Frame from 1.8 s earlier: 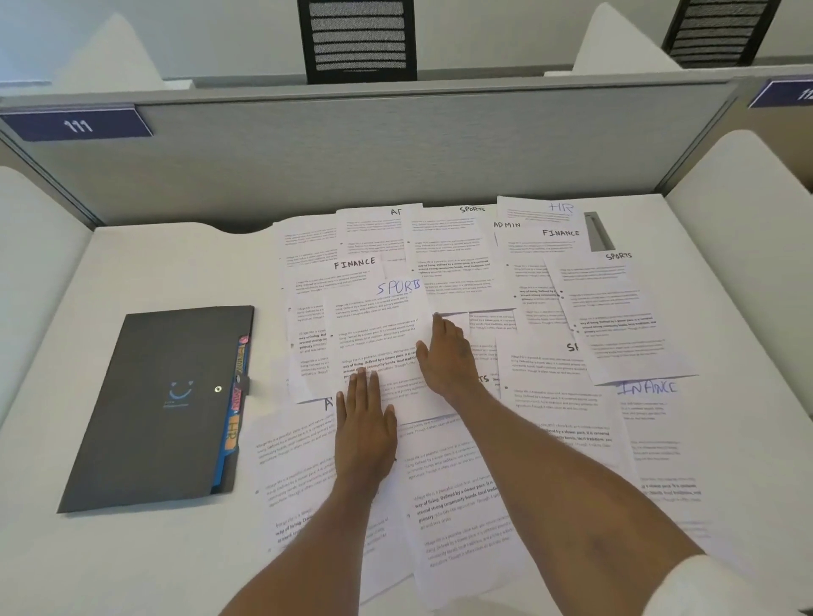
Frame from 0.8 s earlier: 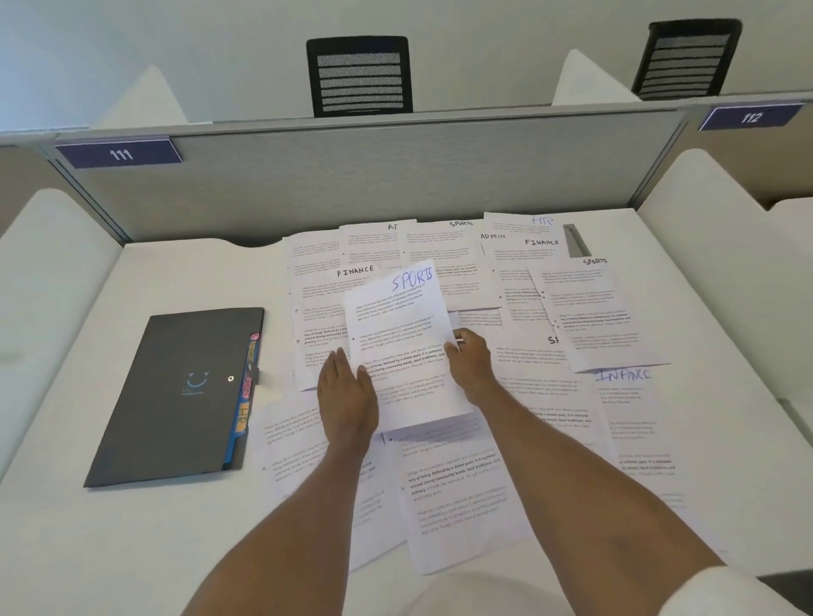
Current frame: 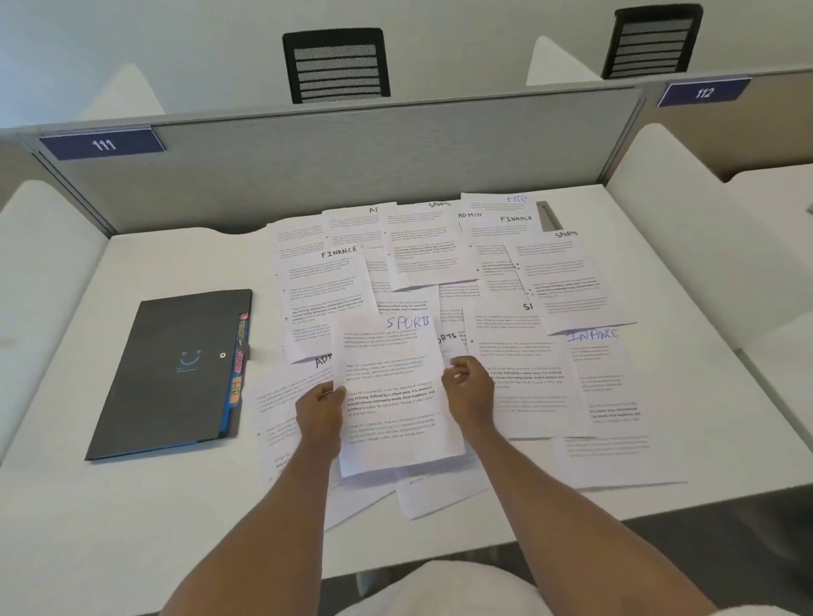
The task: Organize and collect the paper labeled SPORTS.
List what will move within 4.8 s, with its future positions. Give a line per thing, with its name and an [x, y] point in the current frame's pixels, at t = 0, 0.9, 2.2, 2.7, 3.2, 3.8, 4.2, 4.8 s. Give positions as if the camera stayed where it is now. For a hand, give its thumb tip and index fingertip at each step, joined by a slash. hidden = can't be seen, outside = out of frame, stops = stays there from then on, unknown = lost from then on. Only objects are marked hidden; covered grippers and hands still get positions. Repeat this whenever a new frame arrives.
SPORTS sheet with blue label: [395, 392] [395, 408] [410, 455] hidden hidden hidden hidden hidden
SPORTS sheet with black label: [442, 483] [442, 483] [424, 360] [413, 395] [400, 358] [372, 356] stops
SPORTS sheet with black label: [427, 244] [427, 244] [427, 244] [427, 244] [427, 244] [427, 244] [426, 242] [434, 207]
left hand: [342, 393]/[342, 388] [343, 407]/[343, 402] [356, 402]/[362, 398] [364, 400]/[369, 394] [352, 353]/[360, 349] [328, 338]/[334, 335] stops
right hand: [447, 373]/[450, 367] [464, 395]/[474, 375] [481, 331]/[469, 320] [458, 363]/[454, 359] [440, 326]/[440, 324] [449, 264]/[472, 258] [444, 277]/[476, 265] [470, 249]/[467, 240]

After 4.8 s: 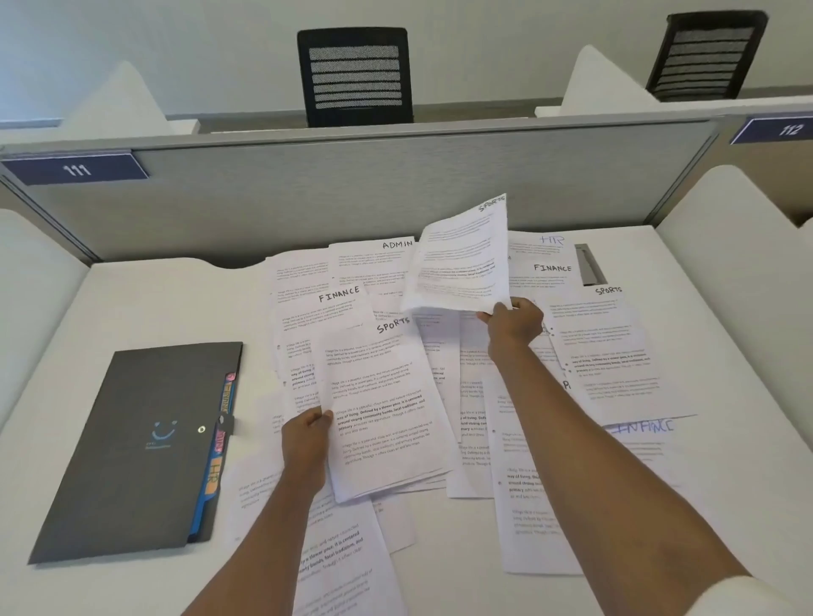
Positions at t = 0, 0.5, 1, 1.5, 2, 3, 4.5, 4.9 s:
SPORTS sheet with black label: [381, 406] [403, 459] hidden hidden hidden hidden hidden hidden
SPORTS sheet with black label: [460, 259] [408, 355] [403, 417] [438, 401] [482, 422] [482, 429] hidden hidden
SPORTS sheet with black label: [612, 353] [612, 353] [612, 353] [612, 353] [612, 353] [607, 336] [449, 456] [442, 466]
SPORTS sheet with black label: [540, 476] [540, 476] [540, 476] [540, 476] [540, 476] [540, 476] [540, 476] [564, 466]
left hand: [330, 417]/[337, 414] [338, 424]/[344, 428] [353, 440]/[351, 432] [389, 425]/[388, 414] [431, 439]/[432, 429] [438, 446]/[440, 438] [403, 479]/[398, 463] [395, 487]/[392, 473]
right hand: [500, 316]/[498, 304] [465, 415]/[466, 410] [474, 462]/[471, 460] [525, 412]/[538, 402] [643, 397]/[677, 391] [667, 388]/[665, 381] [584, 482]/[640, 464] [592, 481]/[632, 465]

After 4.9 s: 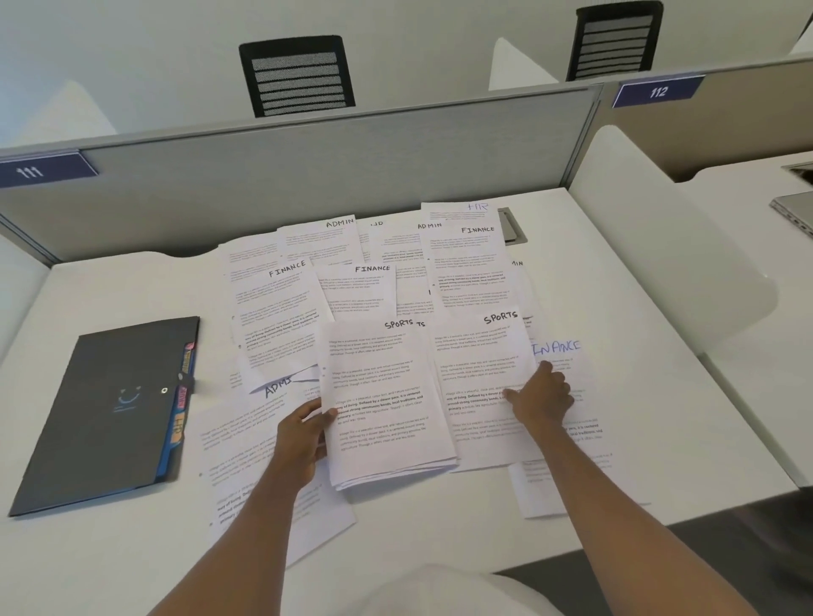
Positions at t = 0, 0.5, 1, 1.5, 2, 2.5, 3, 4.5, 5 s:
SPORTS sheet with black label: [486, 385] [474, 359] [448, 324] [390, 417] [399, 415] [405, 396] [402, 363] [412, 344] [349, 347]
left hand: [337, 413]/[335, 403] [337, 422]/[335, 413] [335, 425]/[334, 414] [326, 407]/[338, 414] [345, 423]/[346, 410] [356, 400]/[358, 382] [379, 371]/[374, 350] [379, 395]/[380, 386] [300, 417]/[307, 407]
right hand: [508, 392]/[541, 376] [508, 343]/[509, 338] [489, 312]/[492, 323] [438, 402]/[433, 398] [430, 395]/[460, 365] [443, 365]/[441, 359] [427, 373]/[432, 352] [433, 371]/[438, 359] [381, 360]/[380, 350]

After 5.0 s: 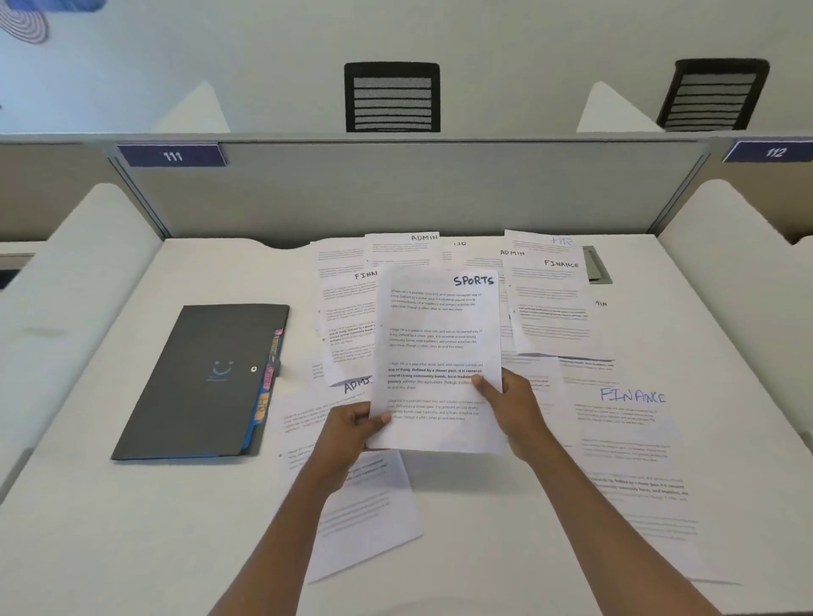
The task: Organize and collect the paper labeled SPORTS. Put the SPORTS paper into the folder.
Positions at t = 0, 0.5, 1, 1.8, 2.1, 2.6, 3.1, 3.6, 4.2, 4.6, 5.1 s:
SPORTS sheet with black label: [438, 359] [362, 364] [323, 374] [279, 368] [262, 363] [244, 358] [231, 363] [226, 353] [232, 357] [242, 352] [247, 344]
dark gray folder with smiley logo: [206, 380] [206, 380] [206, 380] [181, 379] [178, 377] [177, 372] [180, 370] [176, 370] [178, 368] [180, 366] [189, 365]
left hand: [387, 419]/[392, 410] [249, 383]/[250, 371] [265, 393]/[221, 369] [187, 374]/[190, 391] [193, 370]/[193, 393] [195, 362]/[196, 385] [200, 358]/[210, 372] [195, 354]/[204, 368] [197, 351]/[207, 365] [194, 350]/[208, 368] [209, 348]/[219, 362]
right hand: [472, 377]/[469, 367] [400, 379]/[398, 372] [358, 388]/[353, 384] [314, 373]/[313, 370] [298, 360]/[300, 357] [282, 363]/[277, 369] [231, 371]/[241, 357] [233, 368]/[243, 356] [230, 376]/[238, 367] [264, 353]/[266, 349] [253, 352]/[256, 348]

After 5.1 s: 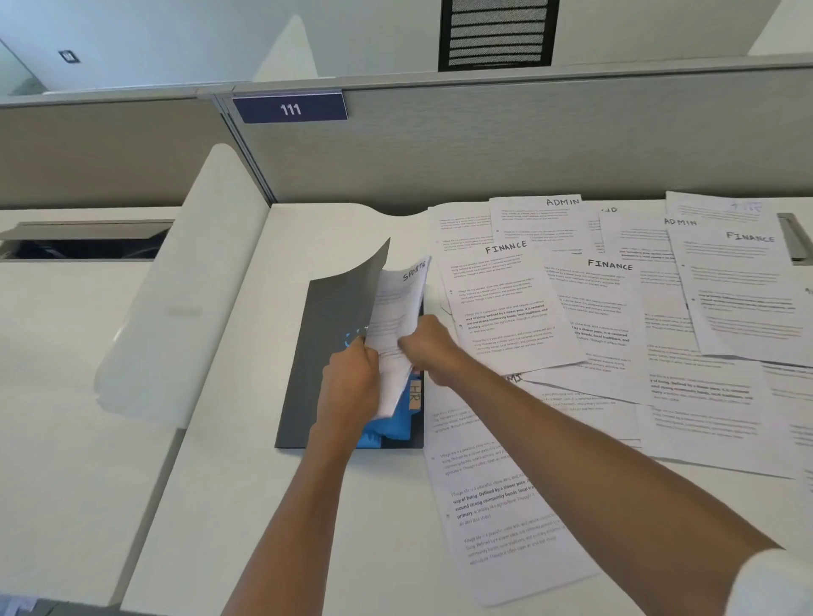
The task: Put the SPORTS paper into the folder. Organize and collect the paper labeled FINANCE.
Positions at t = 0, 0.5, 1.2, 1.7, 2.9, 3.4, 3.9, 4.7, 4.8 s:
left hand: [366, 340]/[373, 355] [371, 353]/[372, 360] [383, 366]/[373, 364] [385, 387]/[371, 370] [516, 395]/[516, 373] [543, 374]/[534, 350] [538, 374]/[531, 352] [542, 369]/[535, 345] [545, 366]/[535, 341]
right hand: [404, 343]/[403, 337] [371, 348]/[381, 347] [395, 368]/[397, 359] [406, 398]/[402, 394] [599, 387]/[597, 383] [562, 317]/[576, 302] [565, 325]/[577, 318] [558, 329]/[564, 329] [570, 331]/[565, 330]

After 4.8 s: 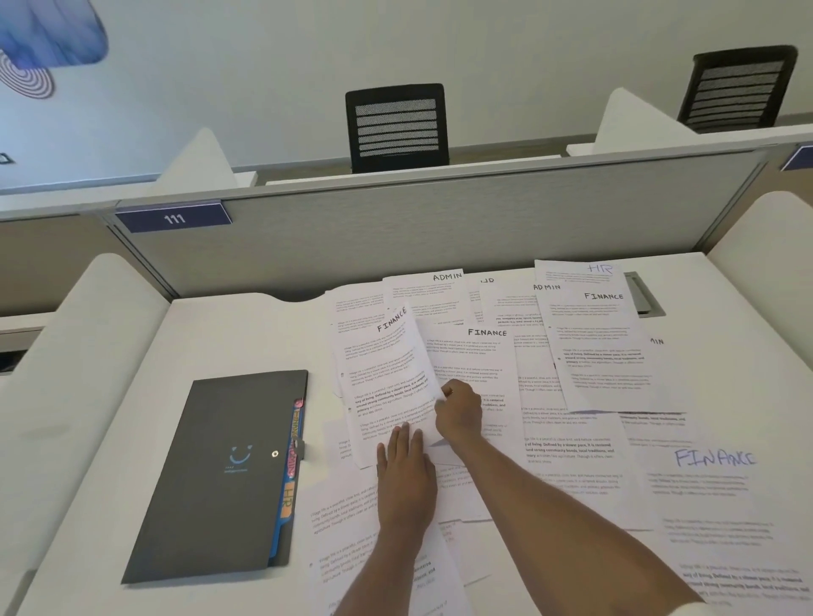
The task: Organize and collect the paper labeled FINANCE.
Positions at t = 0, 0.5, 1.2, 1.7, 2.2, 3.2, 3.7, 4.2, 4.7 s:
FINANCE sheet with black label: [390, 381] [424, 399] [437, 439] [438, 437] [448, 440] [499, 477] hidden hidden hidden
FINANCE sheet with black label: [480, 375] [480, 375] [480, 375] [480, 383] [535, 349] [495, 462] [486, 444] [504, 435] [505, 438]
left hand: [422, 444]/[416, 418] [359, 422]/[360, 419] [387, 450]/[391, 449] [388, 448]/[389, 446] [400, 452]/[401, 451] [444, 472]/[453, 476] [445, 458]/[441, 450] [463, 443]/[460, 436] [466, 450]/[469, 443]
right hand: [447, 404]/[442, 404] [479, 443]/[481, 442] [516, 424]/[532, 407] [510, 415]/[509, 410] [600, 389]/[592, 384] [568, 485]/[565, 481] [587, 445]/[590, 437] [596, 423]/[599, 378] [581, 414]/[593, 396]

